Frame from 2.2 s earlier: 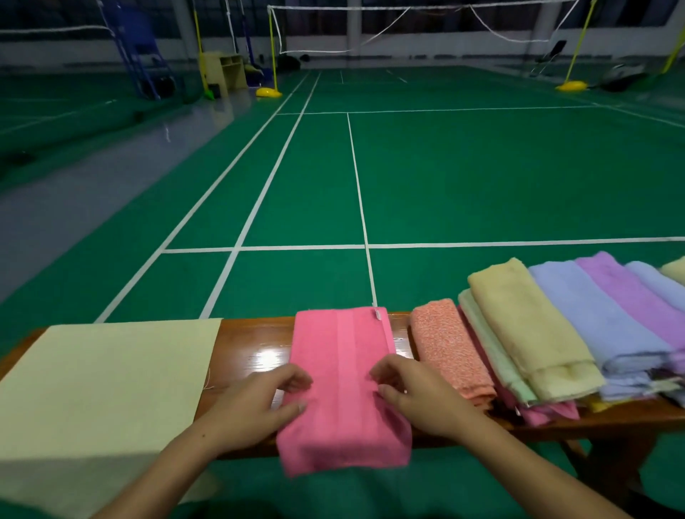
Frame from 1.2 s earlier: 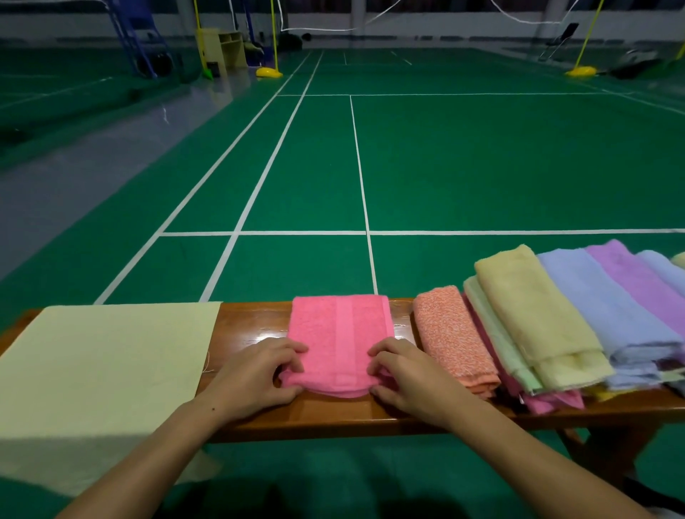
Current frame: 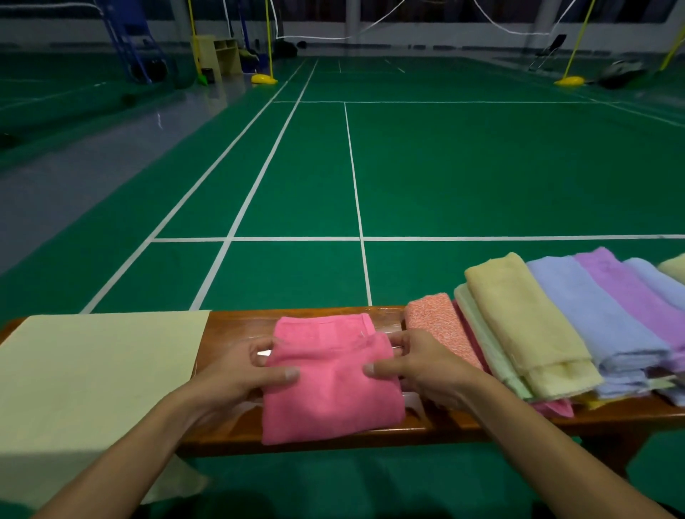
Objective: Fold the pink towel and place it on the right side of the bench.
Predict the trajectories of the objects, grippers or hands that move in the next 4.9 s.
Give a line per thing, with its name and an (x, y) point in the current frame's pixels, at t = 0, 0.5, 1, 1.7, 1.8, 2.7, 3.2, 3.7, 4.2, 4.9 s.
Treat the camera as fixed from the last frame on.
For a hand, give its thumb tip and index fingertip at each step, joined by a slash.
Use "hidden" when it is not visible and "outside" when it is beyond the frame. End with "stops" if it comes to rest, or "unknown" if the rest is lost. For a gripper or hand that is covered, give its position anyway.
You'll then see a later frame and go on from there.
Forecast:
pink towel: (333, 381) (328, 361) (327, 365) (326, 363) (325, 364) (327, 351) (323, 371) (313, 374) (319, 374) (310, 384)
left hand: (303, 373)/(304, 351) (283, 324)/(282, 332) (289, 321)/(275, 327) (315, 362)/(301, 318) (309, 365)/(299, 321) (282, 387)/(290, 370) (279, 346)/(278, 357) (307, 372)/(313, 341) (294, 359)/(287, 329) (299, 349)/(288, 330)
right hand: (364, 368)/(361, 357) (363, 319)/(369, 330) (359, 320)/(369, 325) (338, 366)/(349, 323) (347, 361)/(356, 321) (365, 371)/(359, 351) (367, 342)/(370, 353) (328, 364)/(328, 334) (346, 364)/(355, 353) (301, 380)/(322, 343)

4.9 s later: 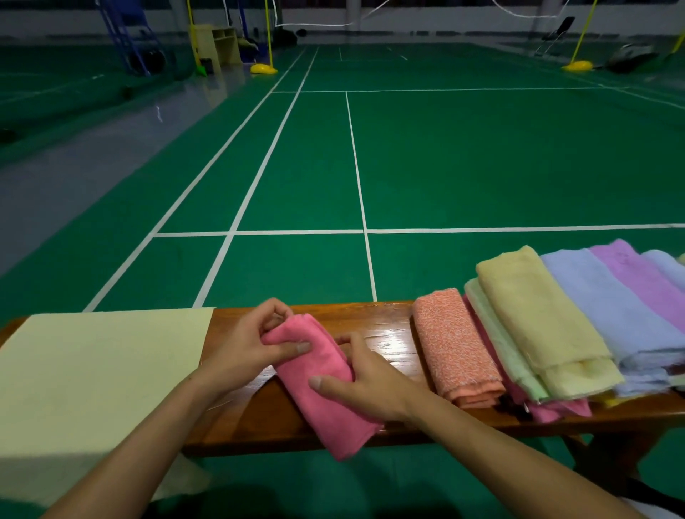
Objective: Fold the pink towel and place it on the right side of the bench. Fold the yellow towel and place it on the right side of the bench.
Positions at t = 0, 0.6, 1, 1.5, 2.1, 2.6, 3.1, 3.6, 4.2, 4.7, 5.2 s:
pink towel: (319, 385) (426, 321) (464, 332) (463, 340) stops
pale yellow towel: (98, 391) (98, 391) (98, 391) (98, 391) (98, 391) (85, 415) (254, 420) (309, 401) (303, 407) (280, 379) (233, 384)
left hand: (307, 349)/(295, 329) (399, 276)/(383, 261) (461, 335)/(451, 309) (372, 303)/(372, 287) (90, 386)/(87, 369) (64, 395)/(23, 360) (196, 348)/(189, 329) (235, 355)/(247, 357) (183, 323)/(188, 255) (126, 250)/(121, 237) (15, 184)/(11, 206)
right hand: (309, 381)/(330, 342) (450, 319)/(440, 299) (471, 331)/(488, 335) (440, 296)/(443, 278) (186, 368)/(208, 340) (163, 351)/(163, 327) (328, 335)/(326, 327) (387, 349)/(377, 348) (418, 298)/(403, 263) (426, 243)/(424, 219) (450, 196)/(466, 229)

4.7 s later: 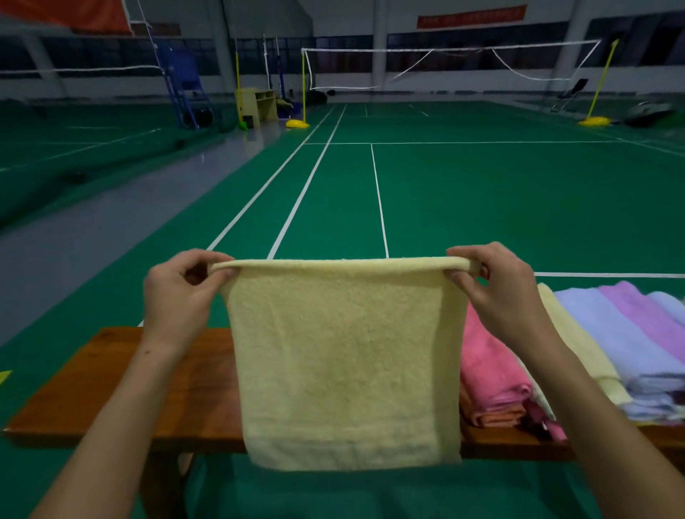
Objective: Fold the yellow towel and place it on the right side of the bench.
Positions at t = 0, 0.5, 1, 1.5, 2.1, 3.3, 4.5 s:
pale yellow towel: (348, 362) (337, 334) (344, 399) (333, 403) (343, 394) (320, 398) (313, 399)
left hand: (233, 269)/(231, 260) (199, 223)/(192, 236) (252, 277)/(239, 295) (271, 302)/(265, 301) (354, 386)/(356, 354) (373, 374)/(375, 371) (347, 339)/(343, 332)
right hand: (451, 273)/(450, 255) (469, 238)/(482, 262) (425, 288)/(445, 301) (402, 319)/(405, 311) (413, 374)/(432, 354) (387, 396)/(392, 337) (360, 346)/(361, 342)

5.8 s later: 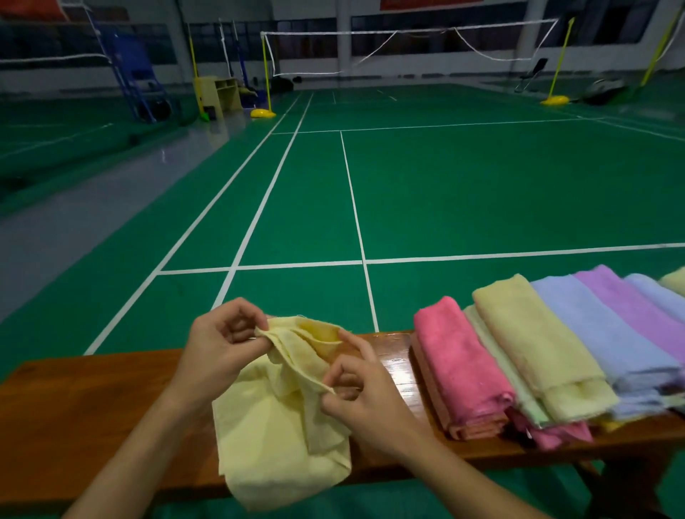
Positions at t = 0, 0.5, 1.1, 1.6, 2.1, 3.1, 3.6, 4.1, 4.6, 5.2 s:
pale yellow towel: (284, 412) (278, 411) (309, 387) (346, 332) (356, 389) (344, 412) (345, 422) (339, 393) (340, 392) (335, 366)
left hand: (273, 344)/(265, 331) (267, 343)/(259, 332) (262, 325)/(275, 314) (268, 250)/(265, 215) (259, 261)/(260, 243) (296, 332)/(298, 301) (301, 406)/(311, 387) (322, 417)/(319, 390) (317, 453)/(311, 423) (309, 394)/(304, 388)
right hand: (321, 405)/(324, 393) (319, 383)/(319, 377) (375, 317)/(371, 309) (393, 249)/(400, 221) (396, 255)/(408, 218) (375, 320)/(375, 295) (381, 404)/(377, 384) (356, 399)/(351, 384) (367, 435)/(365, 407) (358, 395)/(361, 389)

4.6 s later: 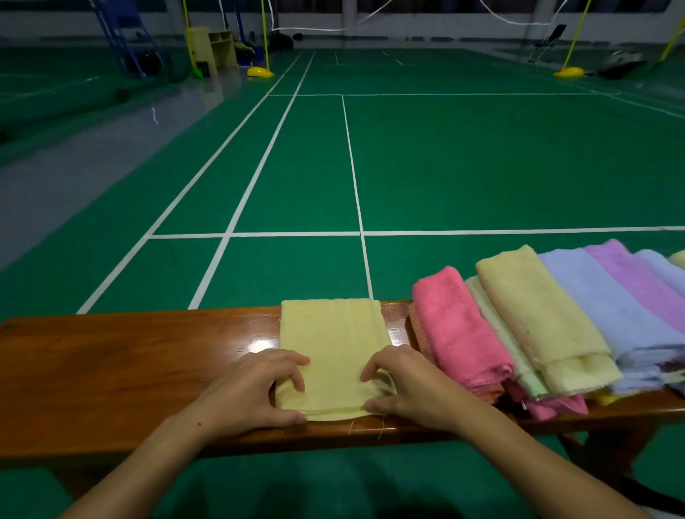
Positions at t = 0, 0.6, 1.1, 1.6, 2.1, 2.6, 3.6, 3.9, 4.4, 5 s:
pale yellow towel: (335, 360) (331, 333) (339, 380) (344, 360) (331, 382) (321, 381) (321, 365) (321, 363) (324, 350) (319, 348)
left hand: (310, 418)/(305, 389) (303, 360)/(299, 355) (300, 392)/(290, 392) (306, 340)/(307, 324) (297, 333)/(299, 327) (272, 328)/(264, 317) (311, 367)/(312, 330) (298, 410)/(298, 366) (289, 373)/(296, 360) (282, 347)/(284, 349)
right hand: (362, 402)/(360, 375) (354, 363)/(357, 357) (361, 384)/(361, 392) (367, 335)/(362, 335) (367, 335)/(366, 322) (372, 324)/(377, 315) (336, 356)/(339, 319) (344, 379)/(345, 341) (355, 390)/(347, 359) (357, 362)/(356, 360)

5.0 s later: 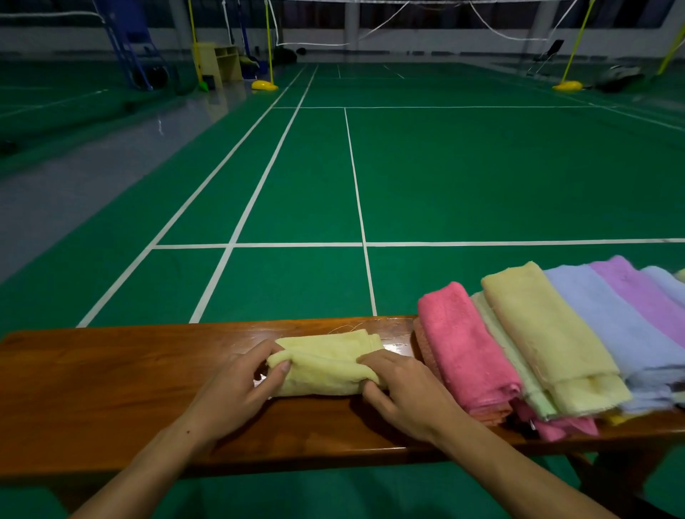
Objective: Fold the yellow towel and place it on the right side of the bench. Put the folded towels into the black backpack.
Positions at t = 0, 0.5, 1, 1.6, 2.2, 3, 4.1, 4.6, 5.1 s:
pink towel: (467, 347) (467, 347) (467, 347) (467, 347) (467, 347) (467, 347) (469, 481) outside outside
pale yellow towel: (324, 365) (323, 382) (316, 384) (329, 414) (353, 384) (466, 331) (475, 420) outside outside
left hand: (288, 364)/(289, 365) (286, 360)/(275, 363) (299, 368)/(302, 351) (314, 372)/(300, 371) (345, 331)/(333, 321) (460, 302)/(446, 299) (458, 387)/(439, 375) outside outside
right hand: (363, 379)/(362, 376) (358, 358)/(368, 353) (340, 370)/(334, 352) (342, 405)/(352, 381) (360, 394)/(368, 335) (482, 355)/(490, 344) (516, 470)/(529, 453) outside outside

